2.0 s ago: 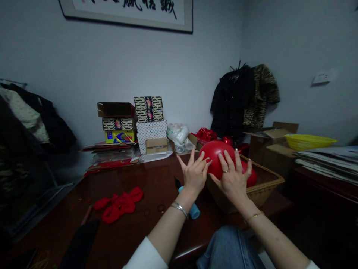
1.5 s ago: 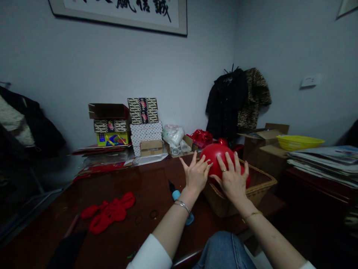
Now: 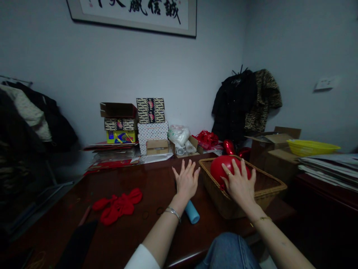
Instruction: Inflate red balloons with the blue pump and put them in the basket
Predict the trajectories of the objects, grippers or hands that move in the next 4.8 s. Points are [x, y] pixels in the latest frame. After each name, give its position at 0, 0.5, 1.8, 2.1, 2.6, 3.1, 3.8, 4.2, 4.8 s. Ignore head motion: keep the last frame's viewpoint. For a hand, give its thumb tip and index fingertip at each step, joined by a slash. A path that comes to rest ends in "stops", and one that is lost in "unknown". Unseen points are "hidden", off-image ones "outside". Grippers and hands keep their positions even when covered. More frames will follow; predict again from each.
inflated red balloon: [229, 170] [228, 172] [223, 181] stops
blue hand pump: [189, 207] [189, 207] [189, 207] [189, 207] [189, 207] [186, 202] [157, 223] stops
small limp red balloon: [126, 207] [126, 207] hidden hidden hidden [120, 204] [108, 203] [111, 205] [114, 209]
left hand: [198, 171]/[196, 163] [183, 173]/[180, 162] [122, 212]/[129, 198] [120, 210]/[130, 199] [124, 208]/[131, 204] [129, 203]/[132, 202] [118, 202]/[113, 201] [124, 201]/[117, 201] [127, 200]/[132, 200]
right hand: [225, 176]/[225, 166] [217, 174]/[221, 159] [170, 206]/[168, 192] [172, 207]/[170, 193] [174, 208]/[173, 194] [184, 207]/[184, 194] [160, 233]/[152, 210] [159, 233]/[152, 209] [157, 234]/[152, 210]

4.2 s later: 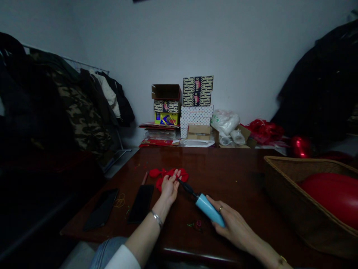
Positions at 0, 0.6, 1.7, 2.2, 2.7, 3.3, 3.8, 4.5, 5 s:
blue hand pump: [209, 208] [208, 210] [207, 219] [203, 220] [206, 227] [214, 235] [206, 222] [208, 227] [208, 226]
small limp red balloon: [168, 176] [171, 181] [171, 185] [170, 185] [165, 182] [168, 181] [167, 180] [165, 177] [167, 173]
left hand: [177, 176]/[171, 175] [180, 177]/[184, 178] [180, 181]/[185, 185] [180, 181]/[183, 187] [173, 177]/[176, 184] [176, 179]/[179, 185] unknown
right hand: [217, 222]/[208, 195] [215, 222]/[207, 195] [210, 229]/[204, 202] [203, 236]/[201, 207] [215, 251]/[209, 217] [225, 263]/[215, 224] [213, 241]/[206, 212] [216, 250]/[207, 217] [215, 247]/[207, 215]

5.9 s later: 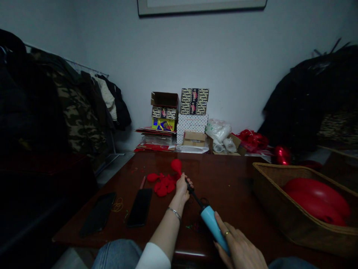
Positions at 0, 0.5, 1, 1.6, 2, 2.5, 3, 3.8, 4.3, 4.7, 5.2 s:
blue hand pump: [213, 225] [207, 217] [207, 220] [211, 221] [205, 215] [216, 231] [208, 214] [216, 229] [205, 212] [207, 219] [214, 227]
small limp red balloon: [177, 166] [183, 170] [183, 170] [184, 169] [180, 181] [181, 167] [180, 170] [178, 175] [179, 172] [177, 174] [178, 169]
left hand: [185, 172]/[186, 177] [190, 178]/[191, 183] unknown
right hand: [221, 242]/[216, 215] [215, 230]/[210, 208] [216, 236]/[211, 211] [220, 236]/[214, 211] [213, 229]/[209, 206] [227, 251]/[220, 221] [217, 228]/[211, 205] [227, 248]/[218, 219] [214, 227]/[208, 203] [218, 235]/[211, 211] [226, 245]/[218, 216]

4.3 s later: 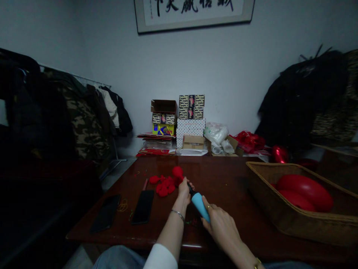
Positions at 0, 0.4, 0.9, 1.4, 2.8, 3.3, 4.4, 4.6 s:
blue hand pump: [201, 207] [203, 212] [209, 218] [202, 206] [200, 206] [209, 220] [204, 213] [209, 221]
right hand: [208, 218]/[204, 198] [211, 224]/[206, 205] [218, 232]/[212, 209] [208, 217]/[204, 198] [206, 217]/[203, 198] [218, 236]/[213, 210] [212, 226]/[206, 205] [218, 235]/[211, 210]

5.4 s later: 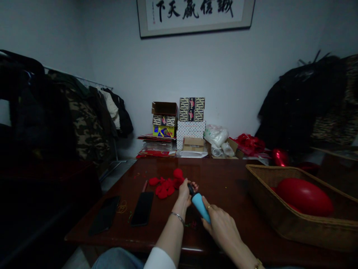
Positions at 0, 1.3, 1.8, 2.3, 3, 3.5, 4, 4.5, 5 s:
blue hand pump: [201, 208] [202, 212] [201, 212] [211, 228] [201, 209] [199, 211] [212, 229] [205, 219] [199, 210]
small limp red balloon: [178, 175] [176, 173] [174, 175] [172, 173] [178, 183] [176, 182] [170, 176] [174, 177] [175, 177]
left hand: [188, 178]/[189, 182] [185, 179]/[186, 183] [184, 179]/[185, 183] [182, 177]/[182, 181] [184, 178]/[185, 181] [181, 178]/[184, 183] [177, 177]/[179, 181] [181, 180]/[183, 185] [183, 180]/[186, 185]
right hand: [209, 218]/[203, 199] [210, 223]/[203, 201] [209, 225]/[202, 203] [221, 244]/[212, 217] [208, 220]/[203, 200] [207, 221]/[200, 201] [223, 248]/[214, 218] [214, 233]/[205, 209] [207, 222]/[199, 201]

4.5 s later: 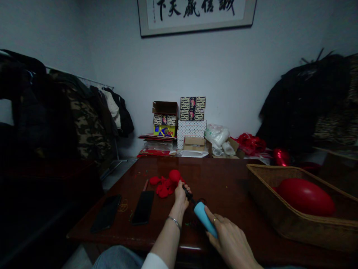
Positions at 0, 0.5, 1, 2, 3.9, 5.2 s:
blue hand pump: [205, 218] [199, 210] [209, 222] [199, 208] [205, 222] [199, 213]
right hand: [214, 232]/[206, 208] [207, 221]/[200, 200] [219, 238]/[211, 212] [206, 220]/[200, 198] [215, 238]/[206, 212] [206, 226]/[200, 204]

